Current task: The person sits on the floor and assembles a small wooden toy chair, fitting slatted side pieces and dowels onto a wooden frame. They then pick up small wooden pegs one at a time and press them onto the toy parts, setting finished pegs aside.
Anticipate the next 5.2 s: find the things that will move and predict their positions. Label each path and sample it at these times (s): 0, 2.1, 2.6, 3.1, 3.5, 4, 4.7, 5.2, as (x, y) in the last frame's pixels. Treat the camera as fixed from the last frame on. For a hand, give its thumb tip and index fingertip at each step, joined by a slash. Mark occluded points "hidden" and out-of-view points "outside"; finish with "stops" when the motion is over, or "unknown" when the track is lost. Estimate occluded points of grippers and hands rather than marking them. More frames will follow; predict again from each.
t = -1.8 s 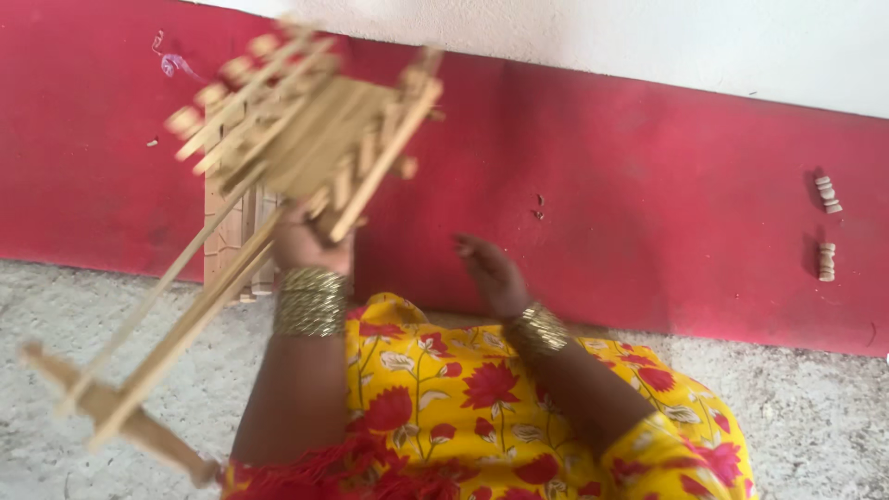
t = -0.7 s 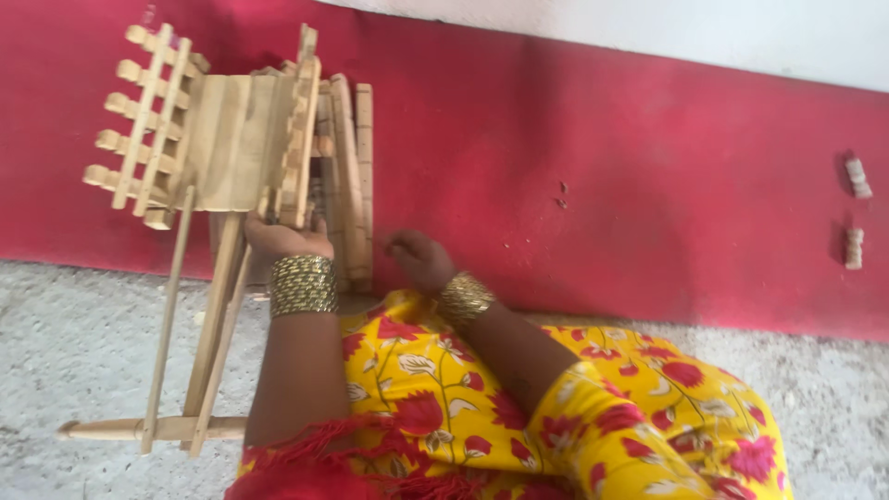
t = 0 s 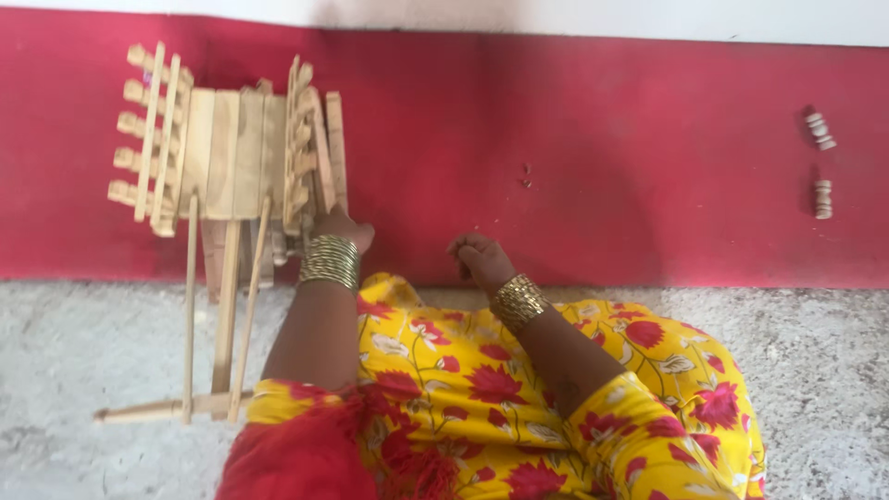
small turned wooden peg: (822, 199) (640, 245) (642, 241) (650, 246) (633, 244) (608, 241) (573, 238) (499, 249)
small turned wooden peg: (820, 131) hidden (658, 221) (669, 224) (669, 226) (675, 224) (563, 185) (533, 220)
small turned wooden peg: hidden hidden hidden outside outside outside (580, 183) (502, 197)
left hand: (366, 228)/(340, 209) (598, 251)/(606, 235) (624, 223)/(606, 220) (629, 247)/(611, 236) (630, 252)/(611, 243) (629, 254)/(609, 244) (532, 206)/(525, 213) (476, 218)/(455, 209)

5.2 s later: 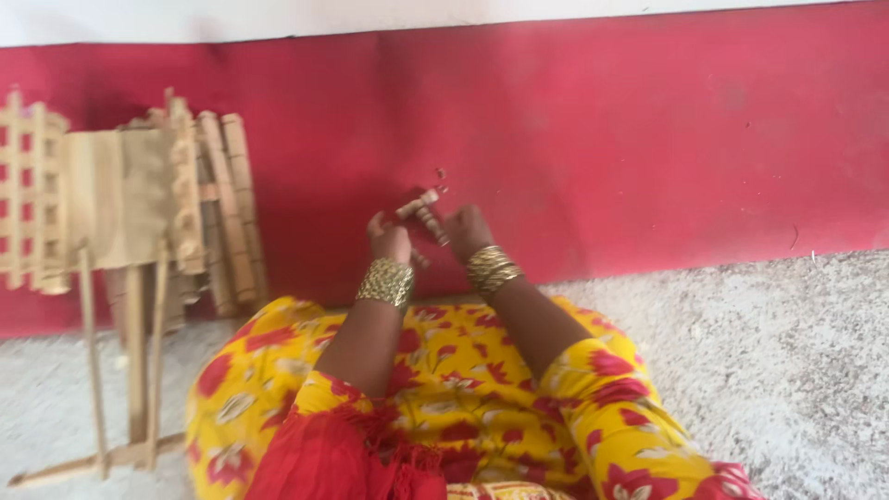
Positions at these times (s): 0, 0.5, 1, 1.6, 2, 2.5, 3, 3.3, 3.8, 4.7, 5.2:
small turned wooden peg: (418, 258) (424, 262) (432, 267) hidden hidden hidden hidden hidden hidden hidden (444, 276)
small turned wooden peg: (443, 228) (422, 264) (432, 231) (430, 235) (410, 226) (412, 226) (410, 230) (411, 231) (420, 228) (435, 237) (445, 229)
left hand: (405, 222)/(387, 213) (422, 241)/(429, 247) (427, 222)/(439, 228) (424, 225)/(439, 227) (408, 207)/(426, 207) (407, 211)/(426, 226) (409, 223)/(424, 234) (410, 221)/(426, 230) (420, 228)/(436, 225) (425, 231)/(441, 230) (434, 231)/(451, 243)
right hand: (442, 214)/(449, 221) (426, 278)/(428, 266) (441, 236)/(443, 225) (435, 238)/(437, 236) (423, 261)/(423, 257) (433, 252)/(433, 247) (427, 251)/(427, 246) (424, 252)/(423, 253) (429, 246)/(427, 240) (439, 241)/(442, 236) (457, 227)/(456, 225)

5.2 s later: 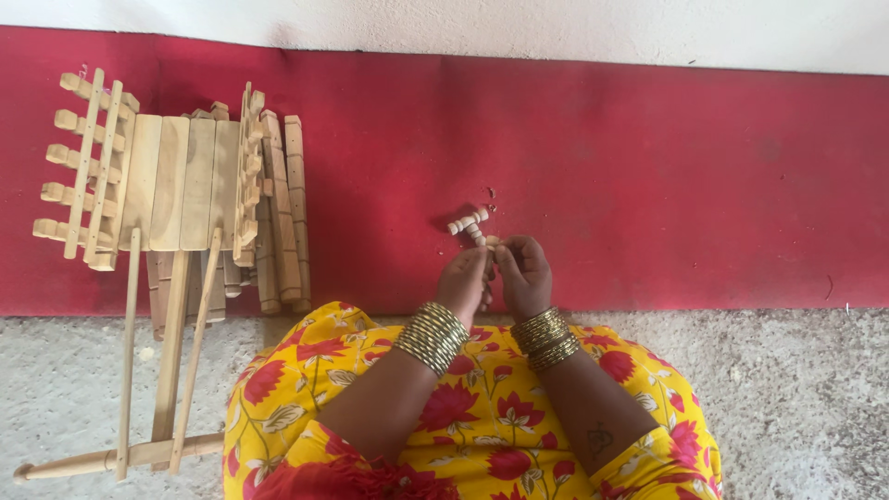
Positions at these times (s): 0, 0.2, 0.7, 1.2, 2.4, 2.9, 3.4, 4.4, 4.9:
small turned wooden peg: (492, 246) (503, 248) (494, 248) (481, 239) (468, 239) (471, 244) (471, 249) (480, 249) (484, 249)
left hand: (481, 247)/(496, 260) (490, 248)/(503, 262) (484, 257)/(481, 242) (474, 238)/(485, 251) (461, 231)/(477, 245) (468, 228)/(479, 251) (463, 230)/(482, 240) (478, 238)/(485, 261) (479, 240)/(487, 258)
right hand: (504, 246)/(503, 243) (516, 242)/(512, 241) (503, 244)/(499, 243) (498, 247)/(494, 247) (477, 266)/(480, 264) (478, 265)/(481, 265) (480, 262)/(483, 263) (487, 256)/(483, 250) (491, 252)/(484, 249)

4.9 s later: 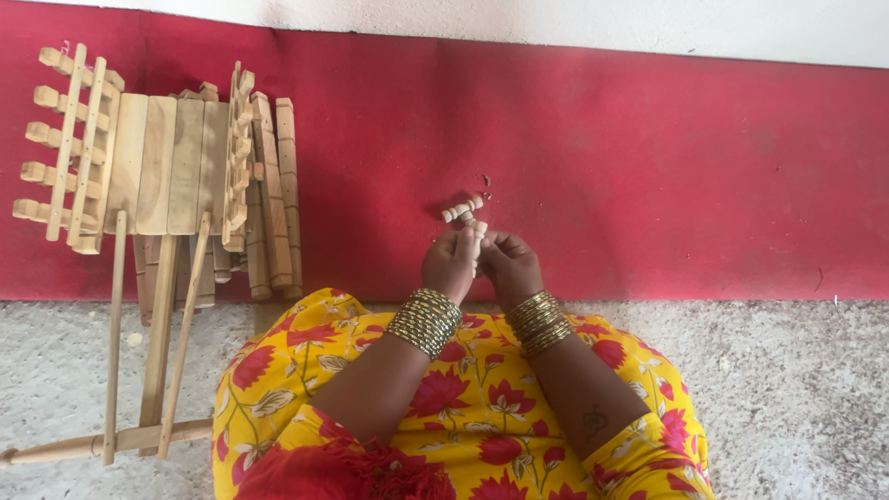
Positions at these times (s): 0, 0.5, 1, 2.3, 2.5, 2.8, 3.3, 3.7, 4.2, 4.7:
small turned wooden peg: (478, 237) (478, 235) (467, 239) (465, 230) (464, 229) (473, 240) (469, 231) (457, 219) (453, 219) (402, 212)
left hand: (473, 228)/(481, 247) (477, 230)/(478, 242) (471, 232)/(477, 244) (463, 219)/(481, 220) (473, 220)/(489, 223) (472, 227)/(486, 222) (459, 220)/(472, 225) (450, 212)/(466, 214) (453, 216)/(468, 215) (416, 225)/(395, 195)
right hand: (485, 240)/(478, 237) (489, 224)/(484, 221) (475, 209)/(480, 204) (463, 227)/(462, 220) (478, 239)/(476, 236) (487, 224)/(484, 225) (474, 222)/(472, 220) (463, 236)/(462, 232) (468, 231)/(469, 233) (418, 223)/(401, 224)

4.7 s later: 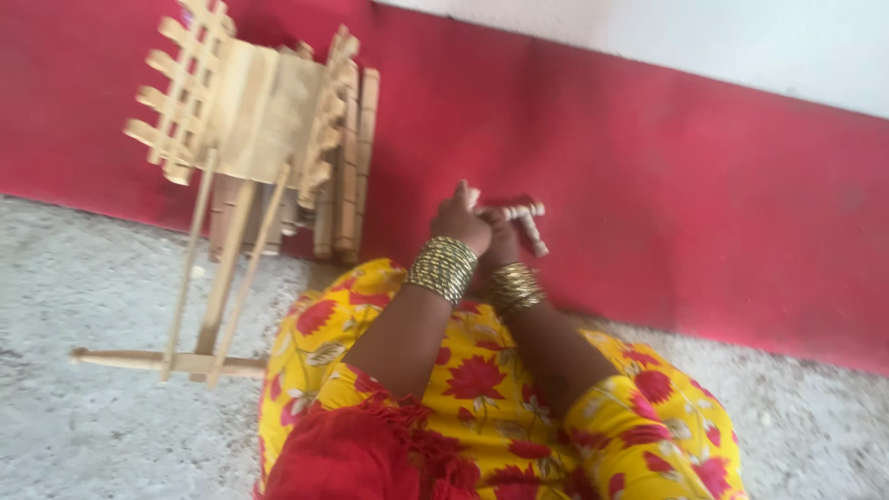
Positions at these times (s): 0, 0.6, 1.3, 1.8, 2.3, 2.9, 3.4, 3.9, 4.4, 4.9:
small turned wooden peg: (469, 200) (380, 206) stops
small turned wooden peg: (522, 211) (522, 211) (532, 231) (507, 231) (518, 231) (521, 241) (522, 225) (521, 223) (528, 232) (534, 230)
left hand: (474, 216)/(459, 183) (497, 218)/(492, 198) (520, 228)/(528, 239) (492, 238)/(500, 231) (504, 225)/(514, 234) (512, 244)/(525, 238) (508, 228)/(521, 226) (516, 226)/(520, 224) (519, 231)/(528, 237) (527, 228)/(535, 239)
right hand: (478, 215)/(461, 213) (521, 276)/(517, 272) (526, 244)/(524, 239) (512, 237)/(508, 236) (517, 234)/(517, 229) (530, 238)/(528, 234) (528, 229)/(529, 226) (523, 242)/(522, 230) (532, 236)/(529, 226) (542, 234)/(539, 230)

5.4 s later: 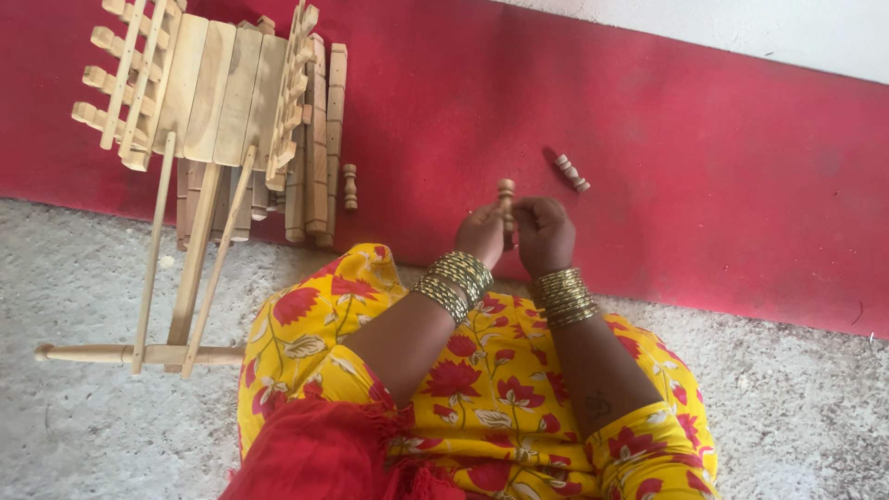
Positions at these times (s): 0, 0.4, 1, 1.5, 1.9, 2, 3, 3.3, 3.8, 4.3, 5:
small turned wooden peg: (506, 204) (506, 201) (506, 205) (507, 206) (505, 202) (508, 207) (505, 205) (487, 198) (518, 215) (517, 210) (521, 229)
left hand: (503, 205)/(516, 211) (504, 203)/(516, 212) (502, 206)/(514, 213) (496, 208)/(511, 212) (488, 200)/(505, 217) (499, 204)/(514, 221) (491, 202)/(507, 219) (472, 194)/(491, 205) (518, 218)/(521, 219) (516, 214)/(512, 228) (527, 229)/(523, 226)
right hand: (518, 209)/(518, 205) (518, 207)/(518, 206) (516, 209)/(515, 206) (516, 209)/(518, 204) (512, 207)/(511, 204) (517, 205)/(517, 202) (514, 209)/(514, 207) (496, 219)/(496, 217) (531, 202)/(523, 201) (533, 202)/(526, 201) (536, 202)/(531, 197)

